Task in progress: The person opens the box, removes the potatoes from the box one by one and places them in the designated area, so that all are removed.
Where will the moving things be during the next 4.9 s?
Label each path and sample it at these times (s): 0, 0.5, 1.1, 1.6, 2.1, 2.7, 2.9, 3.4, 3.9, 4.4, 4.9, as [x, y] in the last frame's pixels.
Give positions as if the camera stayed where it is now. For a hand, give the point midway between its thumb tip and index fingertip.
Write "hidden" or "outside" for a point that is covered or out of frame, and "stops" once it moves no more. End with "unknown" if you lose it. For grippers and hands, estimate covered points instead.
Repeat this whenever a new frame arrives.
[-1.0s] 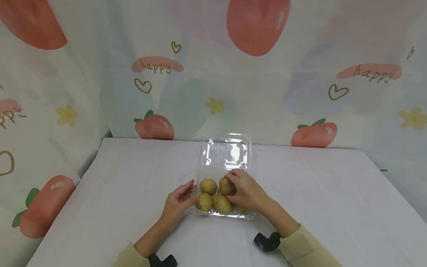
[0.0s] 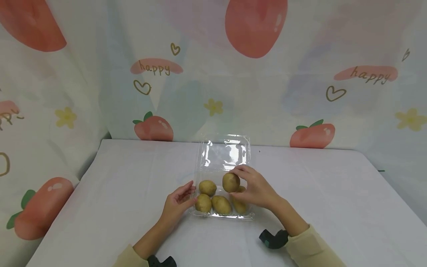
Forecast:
round brownish potato: [231, 182] [237, 180] [245, 176] [253, 175] [261, 176] [264, 180] [265, 182] [266, 184] stops
right hand: [238, 184] [243, 183] [251, 178] [259, 177] [267, 178] [269, 182] [270, 183] stops

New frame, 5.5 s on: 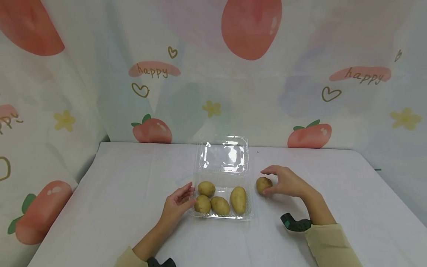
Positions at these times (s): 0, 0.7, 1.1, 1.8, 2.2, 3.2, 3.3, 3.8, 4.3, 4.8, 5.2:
right hand: [269, 182] [258, 179] [254, 181] [237, 187] [230, 188] [221, 185] [220, 186] [217, 186] [215, 187] stops

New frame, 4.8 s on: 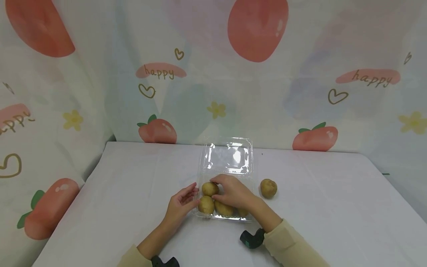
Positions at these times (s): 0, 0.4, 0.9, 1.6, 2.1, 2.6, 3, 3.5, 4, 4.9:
small yellow potato: [210, 189] [209, 189] [209, 189] [210, 190] [212, 189] [217, 183] [222, 182] [227, 180] [234, 179] [252, 176]
right hand: [219, 189] [218, 189] [217, 190] [219, 192] [220, 190] [224, 185] [228, 184] [235, 182] [242, 181] [260, 178]

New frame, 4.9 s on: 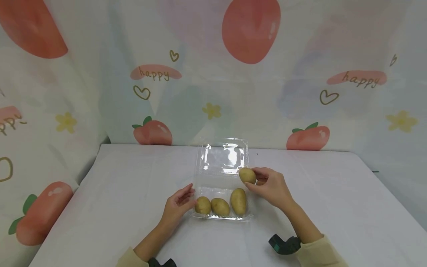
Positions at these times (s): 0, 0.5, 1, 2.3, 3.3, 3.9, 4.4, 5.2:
small yellow potato: [248, 176] [260, 176] [276, 180] [280, 190] stops
right hand: [255, 177] [268, 178] [284, 181] [289, 190] [289, 189] [291, 189] [291, 186] [265, 185]

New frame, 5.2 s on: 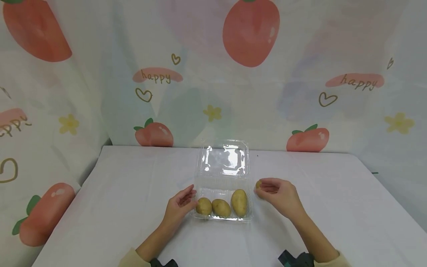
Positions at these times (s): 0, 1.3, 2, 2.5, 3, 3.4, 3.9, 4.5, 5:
oval yellow potato: [222, 208] [222, 208] [222, 208] [220, 208] [219, 208] [219, 207] [219, 206] [219, 201] [223, 195]
right hand: [265, 186] [235, 197] [227, 203] [226, 208] [225, 209] [225, 210] [225, 208] [225, 203] [229, 196]

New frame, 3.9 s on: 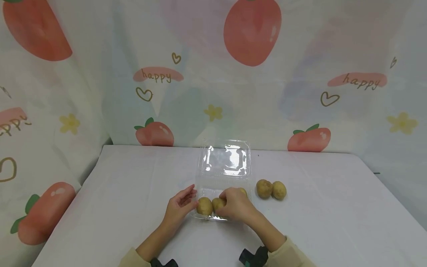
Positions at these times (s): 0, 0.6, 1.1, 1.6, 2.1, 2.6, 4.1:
oval yellow potato: [220, 206] [220, 201] [224, 195] [233, 192] [241, 189] [249, 186] [284, 182]
right hand: [226, 208] [225, 203] [229, 196] [238, 193] [247, 189] [256, 186] [291, 180]

